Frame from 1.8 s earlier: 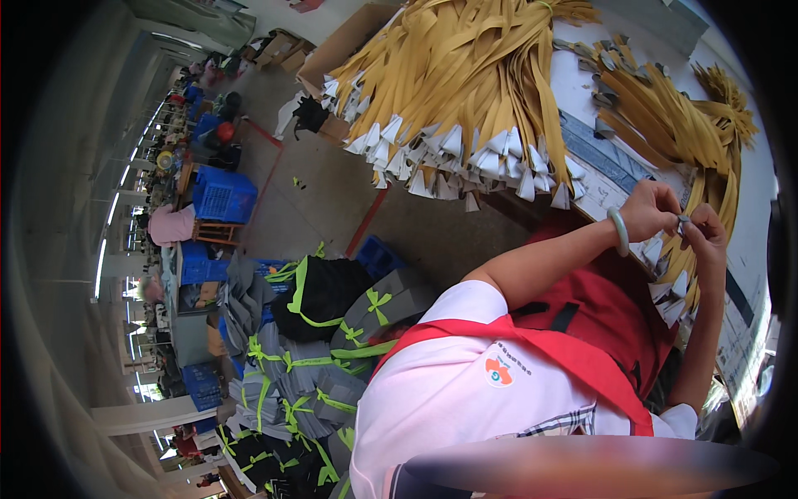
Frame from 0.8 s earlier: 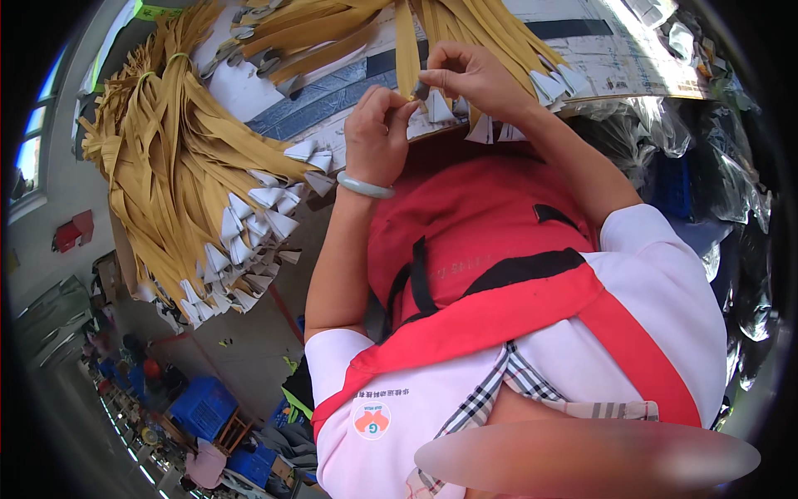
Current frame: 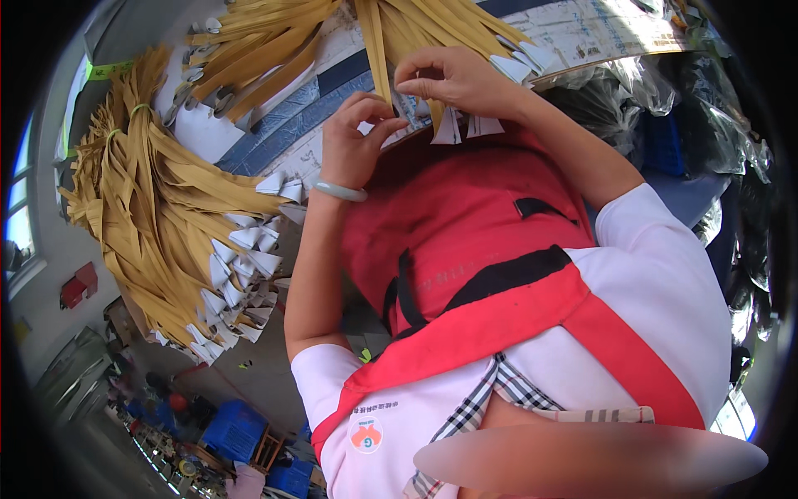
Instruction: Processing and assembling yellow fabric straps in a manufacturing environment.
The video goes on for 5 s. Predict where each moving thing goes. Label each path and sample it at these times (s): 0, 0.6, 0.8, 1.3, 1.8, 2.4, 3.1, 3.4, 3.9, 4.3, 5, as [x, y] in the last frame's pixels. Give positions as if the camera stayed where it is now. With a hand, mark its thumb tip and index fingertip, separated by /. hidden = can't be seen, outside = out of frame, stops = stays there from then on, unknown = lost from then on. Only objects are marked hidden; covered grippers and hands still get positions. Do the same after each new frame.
yellow fabric strap with grey tip: [373, 37] [367, 19] [372, 16] [375, 14] [368, 18] [346, 39] [281, 75] hidden hidden hidden hidden
yellow fabric strap with grey tip: hidden hidden hidden hidden hidden hidden [410, 58] [405, 48] [371, 36] [386, 33] [283, 72]
left hand: [397, 126]/[391, 115] [355, 89]/[356, 86] [366, 94]/[365, 85] [350, 91]/[344, 86] [356, 91]/[349, 77] [316, 94]/[312, 97] [413, 130]/[416, 116] [411, 120]/[408, 111] [398, 104]/[391, 100] [361, 111]/[348, 91] [202, 164]/[194, 157]
right hand: [402, 91]/[406, 86] [371, 99]/[374, 93] [381, 95]/[383, 92] [367, 92]/[370, 80] [365, 71]/[358, 68] [402, 44]/[409, 51] [432, 118]/[437, 114] [428, 114]/[424, 110] [402, 100]/[409, 92] [384, 88]/[379, 86] [499, 42]/[503, 45]

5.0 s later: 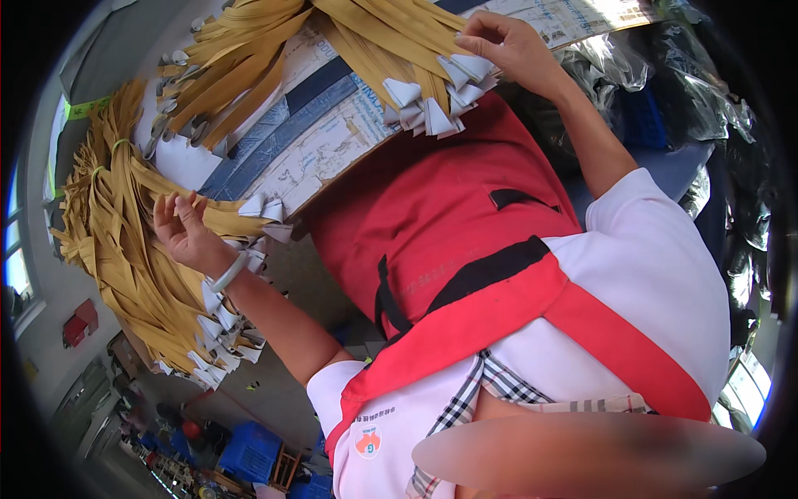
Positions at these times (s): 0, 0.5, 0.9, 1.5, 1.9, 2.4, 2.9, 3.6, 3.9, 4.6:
yellow fabric strap with grey tip: hidden hidden [379, 47] [349, 30] [338, 44] [337, 46] [302, 56] [247, 103] hidden hidden
yellow fabric strap with grey tip: hidden hidden hidden hidden hidden hidden hidden [360, 47] [343, 44] [333, 35]
left hand: [184, 195]/[176, 190] [412, 105]/[412, 91] [420, 112]/[419, 102] [360, 105]/[354, 96] [365, 113]/[354, 102] [347, 108]/[336, 95] [277, 131]/[266, 136] [409, 105]/[406, 91] [371, 102]/[365, 90] [340, 101]/[325, 97]
right hand: [458, 40]/[463, 41] [462, 76]/[458, 62] [426, 88]/[424, 84] [389, 109]/[382, 100] [373, 102]/[373, 101] [355, 86]/[355, 83] [389, 80]/[394, 82] [419, 94]/[422, 84] [384, 108]/[384, 99] [348, 94]/[354, 86]

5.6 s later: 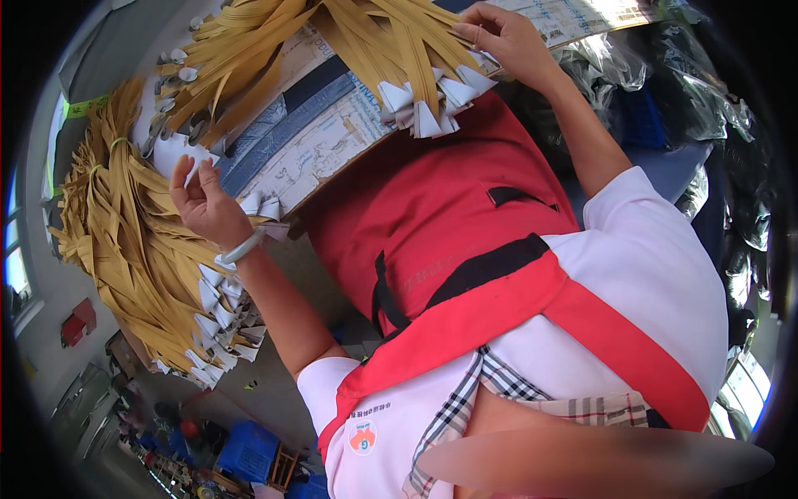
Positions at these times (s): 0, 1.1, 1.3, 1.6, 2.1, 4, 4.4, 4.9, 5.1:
yellow fabric strap with grey tip: hidden hidden hidden hidden hidden [361, 27] outside outside outside
left hand: [207, 160]/[196, 156] [402, 78]/[387, 78] [376, 78]/[370, 76] [355, 65]/[352, 67] [323, 81]/[323, 76] [401, 136]/[397, 131] [347, 126]/[344, 123] [373, 128]/[367, 121] [366, 118]/[359, 121]
right hand: [460, 30]/[467, 34] [400, 61]/[399, 54] [389, 68]/[385, 55] [367, 61]/[373, 52] [353, 52]/[350, 51] [422, 132]/[422, 123] [366, 128]/[358, 114] [399, 131]/[394, 125] [391, 116]/[395, 115]

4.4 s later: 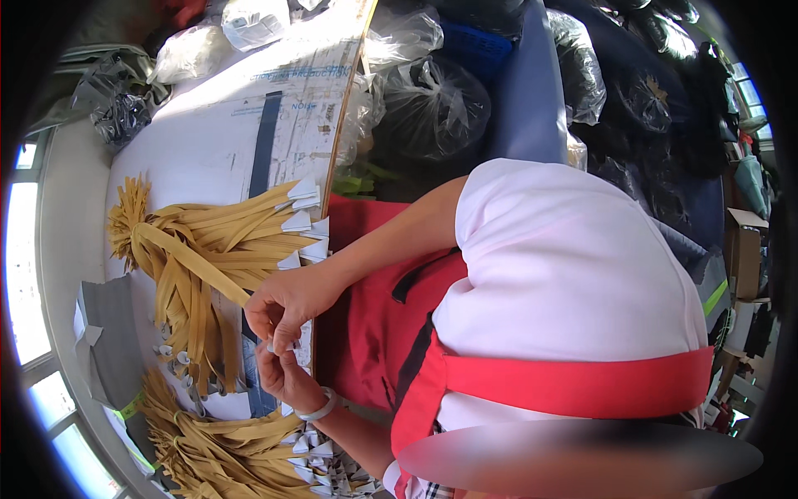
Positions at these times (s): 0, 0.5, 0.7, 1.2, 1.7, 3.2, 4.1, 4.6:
yellow fabric strap with grey tip: [206, 271] [210, 278] [205, 278] [239, 279] [250, 289] hidden hidden hidden
yellow fabric strap with grey tip: hidden hidden hidden hidden hidden [209, 292] [230, 302] [222, 358]
left hand: [281, 344]/[278, 343] [287, 346]/[282, 342] [282, 338]/[280, 342] [278, 327]/[272, 324] [300, 327]/[301, 330] [246, 323]/[244, 325] [269, 326]/[266, 332] [226, 393]/[218, 392]
right hand: [280, 355]/[274, 344] [292, 346]/[292, 338] [286, 335]/[290, 326] [278, 306]/[276, 306] [286, 299]/[296, 292] [257, 326]/[255, 315] [253, 314]/[261, 310] [279, 273]/[281, 263]

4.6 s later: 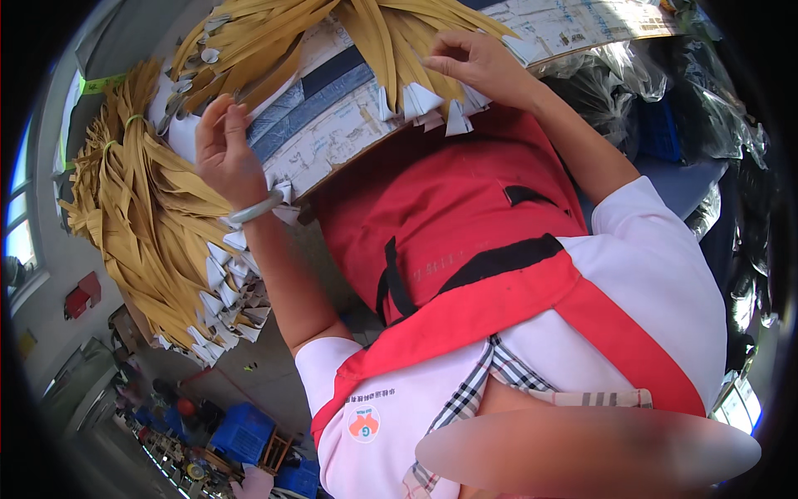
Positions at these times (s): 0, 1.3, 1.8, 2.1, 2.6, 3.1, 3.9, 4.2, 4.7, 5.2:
yellow fabric strap with grey tip: hidden [349, 16] [355, 16] [354, 32] [267, 82] [267, 82] hidden hidden hidden hidden
yellow fabric strap with grey tip: hidden hidden hidden hidden hidden [388, 50] [359, 20] [355, 22] [360, 43] [269, 87]
left hand: [233, 109]/[224, 101] [353, 78]/[350, 69] [343, 71]/[334, 64] [355, 91]/[348, 94] [260, 126]/[251, 112] [415, 114]/[413, 107] [360, 66]/[357, 68] [352, 76]/[350, 79] [366, 92]/[355, 92] [217, 151]/[210, 145]
right hand: [429, 65]/[434, 61] [371, 77]/[372, 73] [366, 50]/[365, 44] [362, 67]/[366, 69] [433, 98]/[439, 90] [420, 81]/[420, 74] [369, 79]/[376, 76] [368, 78]/[382, 67] [377, 69]/[380, 74] [500, 26]/[503, 27]

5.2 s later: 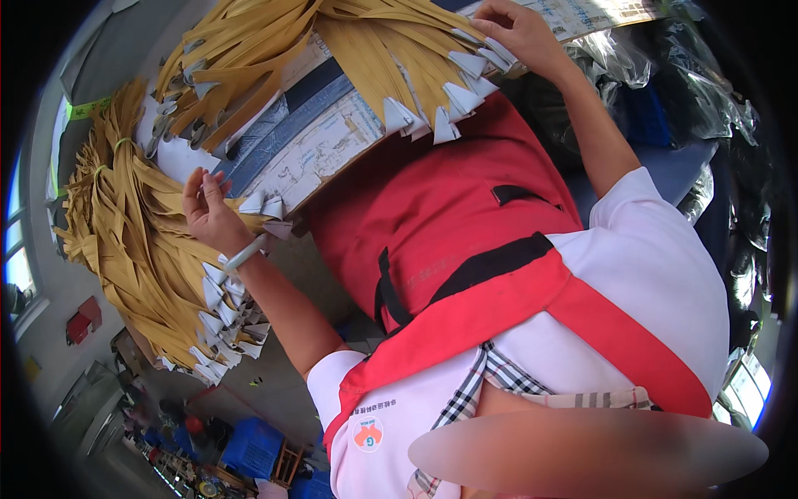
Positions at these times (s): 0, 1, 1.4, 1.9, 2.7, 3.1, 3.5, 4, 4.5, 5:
yellow fabric strap with grey tip: hidden [362, 66] [345, 55] [348, 60] [344, 54] [334, 46] [324, 38] [335, 42] [222, 75] hidden
left hand: [206, 174]/[199, 169] [393, 117]/[396, 110] [371, 91]/[381, 88] [349, 94]/[371, 87] [349, 105]/[346, 89] [359, 112]/[352, 102] [345, 95]/[339, 94] [338, 109]/[329, 108] [199, 161]/[196, 161] [383, 138]/[381, 128]
right hand: [477, 25]/[481, 26] [423, 24]/[430, 13] [386, 123]/[365, 87] [392, 127]/[382, 104] [379, 120]/[380, 117] [371, 103]/[367, 101] [347, 87]/[357, 82] [353, 84]/[349, 83] [404, 50]/[410, 52] [405, 124]/[395, 118]

